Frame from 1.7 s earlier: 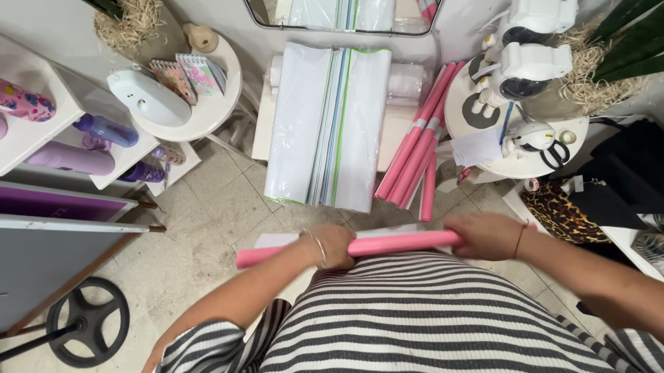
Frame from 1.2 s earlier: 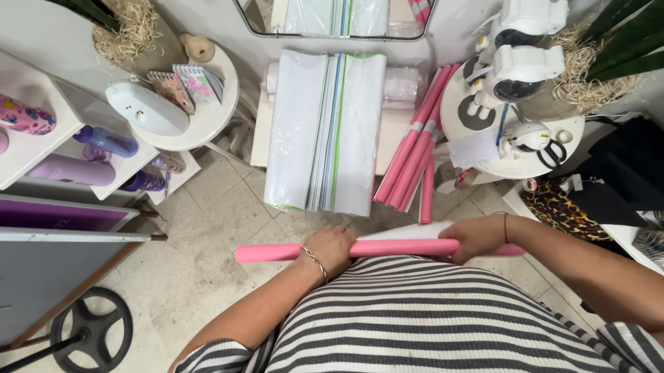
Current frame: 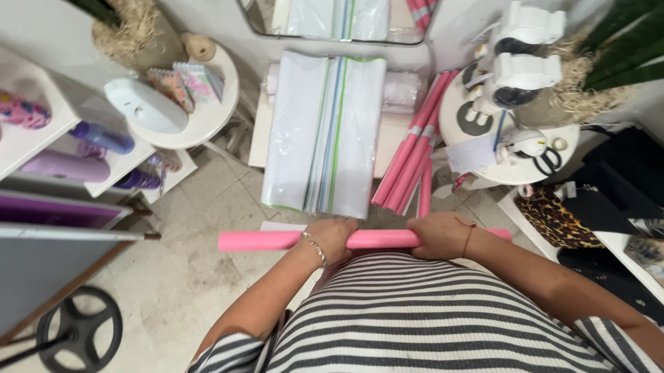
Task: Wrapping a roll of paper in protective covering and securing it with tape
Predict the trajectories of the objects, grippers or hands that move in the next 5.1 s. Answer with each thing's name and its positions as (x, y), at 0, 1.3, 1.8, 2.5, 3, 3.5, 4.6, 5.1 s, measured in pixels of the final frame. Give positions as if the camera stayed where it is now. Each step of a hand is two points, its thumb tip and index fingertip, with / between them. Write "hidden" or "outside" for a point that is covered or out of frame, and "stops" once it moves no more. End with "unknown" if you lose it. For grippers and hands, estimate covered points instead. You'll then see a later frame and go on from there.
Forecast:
pink paper roll: (365, 239) (355, 229) (343, 223) (342, 228) (360, 248) (382, 244) (370, 242) (354, 244)
left hand: (348, 252)/(355, 229) (335, 245)/(335, 229) (332, 235)/(329, 220) (340, 244)/(335, 227) (352, 259)/(349, 245) (354, 248)/(359, 234) (351, 264)/(351, 245) (350, 263)/(350, 245)
right hand: (416, 252)/(414, 237) (510, 151)/(467, 160) (477, 163)/(445, 180) (456, 174)/(456, 167) (448, 250)/(443, 232) (448, 268)/(435, 257) (432, 239)/(428, 218) (435, 245)/(425, 227)

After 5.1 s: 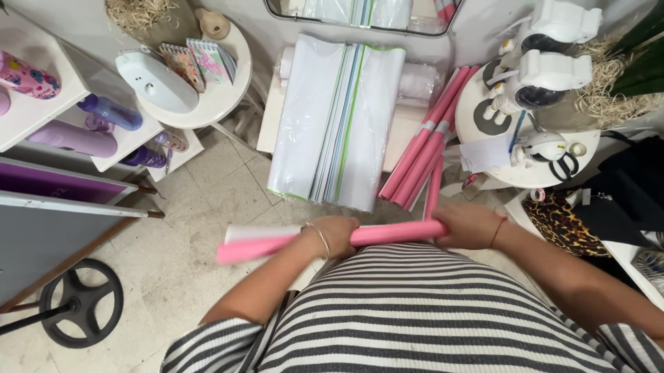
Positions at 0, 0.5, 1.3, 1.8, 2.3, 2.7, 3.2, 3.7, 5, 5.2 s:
pink paper roll: (358, 236) (352, 231) (330, 230) (334, 226) (330, 220) (327, 216) (337, 205) (255, 171) (337, 203) (335, 207)
left hand: (353, 256)/(354, 237) (354, 242)/(356, 223) (356, 238)/(356, 221) (353, 236)/(351, 220) (350, 229)/(347, 214) (353, 223)/(350, 210) (361, 210)/(360, 195) (218, 147)/(215, 152) (359, 213)/(358, 195) (360, 215)/(358, 197)
right hand: (441, 243)/(431, 224) (431, 246)/(424, 228) (408, 239)/(405, 221) (452, 151)/(428, 167) (437, 162)/(419, 178) (416, 173)/(410, 179) (416, 158)/(405, 158) (446, 168)/(442, 163) (443, 133)/(414, 131) (422, 136)/(394, 139)

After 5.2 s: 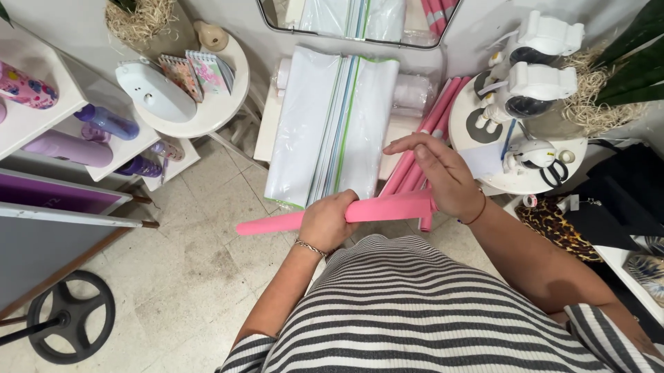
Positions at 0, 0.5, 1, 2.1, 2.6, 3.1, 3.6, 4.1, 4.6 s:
pink paper roll: (332, 216) (335, 222) (330, 219) (317, 207) (331, 221) (389, 209) (344, 168) (288, 156) (311, 147)
left hand: (357, 223)/(354, 205) (360, 233)/(356, 216) (353, 226)/(350, 210) (343, 191)/(341, 180) (329, 241)/(324, 225) (366, 240)/(366, 222) (357, 196)/(345, 190) (313, 144)/(308, 150) (342, 140)/(330, 145)
right hand: (417, 145)/(390, 148) (393, 173)/(373, 173) (433, 146)/(416, 148) (408, 181)/(407, 180) (428, 175)/(430, 168) (405, 190)/(408, 178) (454, 179)/(462, 168) (455, 178)/(457, 167) (463, 168)/(469, 168)

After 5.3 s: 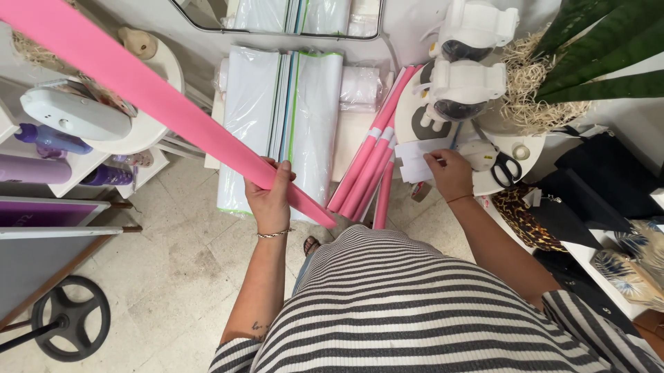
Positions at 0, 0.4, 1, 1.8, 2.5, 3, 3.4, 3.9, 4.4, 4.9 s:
pink paper roll: (244, 161) (276, 156) (324, 190) (291, 189) (284, 178) (279, 184) (278, 180) (274, 177) (276, 176) (290, 177)
white paper strip: (417, 151) (445, 135) (389, 198) (308, 205) (281, 185) (274, 192) (275, 190) (272, 185) (274, 181) (287, 183)
left hand: (288, 161)/(272, 161) (307, 171)/(293, 167) (325, 211)/(315, 198) (286, 207)/(287, 178) (284, 213)/(284, 185) (277, 220)/(287, 191) (268, 209)/(290, 196) (263, 183)/(286, 193) (272, 190)/(280, 191) (270, 183)/(282, 176)
right hand: (426, 154)/(431, 154) (462, 124)/(467, 128) (368, 172)/(375, 179) (291, 183)/(296, 169) (295, 186)/(297, 184) (288, 191)/(291, 177) (286, 193)/(291, 186) (286, 191)/(293, 182) (285, 185)/(294, 179) (303, 185)/(311, 180)

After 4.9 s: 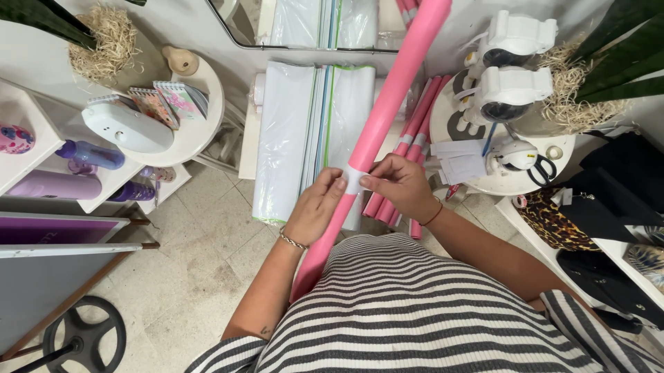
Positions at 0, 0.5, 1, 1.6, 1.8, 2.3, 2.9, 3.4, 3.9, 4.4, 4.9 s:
pink paper roll: (357, 174) (384, 186) (419, 179) (437, 197) (449, 184) (439, 184) (443, 181) (430, 174) (419, 176) (422, 174) (432, 183)
white paper strip: (354, 180) (379, 195) (415, 186) (429, 203) (440, 191) (433, 191) (438, 186) (427, 179) (415, 181) (417, 180) (428, 189)
small clear tape roll: (520, 202) (520, 202) (520, 202) (520, 202) (520, 202) (520, 202) (530, 199) (480, 195) (445, 188) (447, 184) (464, 192)
left hand: (346, 178)/(348, 174) (372, 181)/(390, 213) (419, 184)/(423, 191) (440, 209)/(437, 200) (442, 200)/(442, 191) (436, 198)/(437, 189) (445, 194)/(441, 188) (436, 186)/(422, 176) (424, 189)/(409, 177) (426, 181)/(414, 182) (428, 175)/(437, 196)
right hand: (367, 183)/(374, 177) (382, 202)/(393, 191) (418, 193)/(426, 171) (434, 210)/(434, 194) (498, 197)/(502, 195) (513, 194)/(511, 191) (514, 194)/(515, 192) (449, 204)/(443, 203) (425, 187)/(422, 185) (423, 185)/(423, 185) (429, 199)/(430, 185)

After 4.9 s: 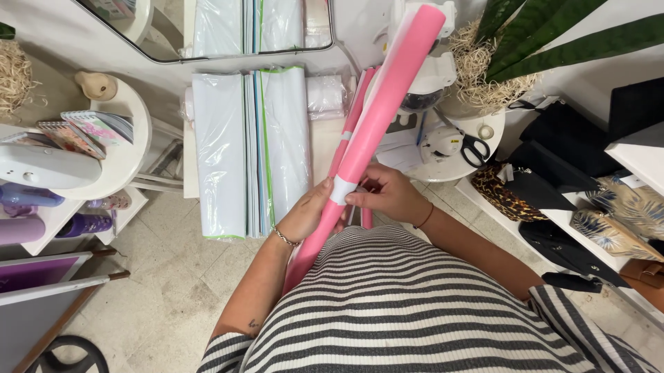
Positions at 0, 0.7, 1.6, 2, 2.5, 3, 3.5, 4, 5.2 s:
pink paper roll: (345, 183) (346, 177) (325, 178) (305, 183) (269, 206) (280, 203) (366, 180) (386, 185) (369, 184)
white paper strip: (342, 191) (342, 187) (320, 186) (302, 193) (265, 216) (274, 213) (360, 191) (381, 197) (365, 197)
small clear tape roll: (358, 194) (358, 189) (339, 184) (318, 192) (282, 217) (286, 222) (375, 193) (402, 198) (397, 207)
black-handled scissors: (469, 144) (469, 144) (469, 144) (469, 144) (469, 144) (469, 144) (469, 144) (469, 144) (455, 141)
left hand: (337, 177)/(355, 195) (331, 174)/(340, 173) (337, 192)/(319, 168) (289, 184)/(302, 174) (260, 208)/(272, 201) (274, 210)/(277, 195) (361, 180)/(371, 178) (392, 202)/(387, 183) (390, 201)/(374, 181)
right hand: (344, 200)/(346, 185) (350, 194)/(361, 197) (334, 191)/(343, 193) (314, 198)/(321, 198) (279, 220)/(287, 218) (292, 228)/(292, 228) (367, 193)/(373, 199) (408, 204)/(403, 205) (458, 150)/(463, 146)

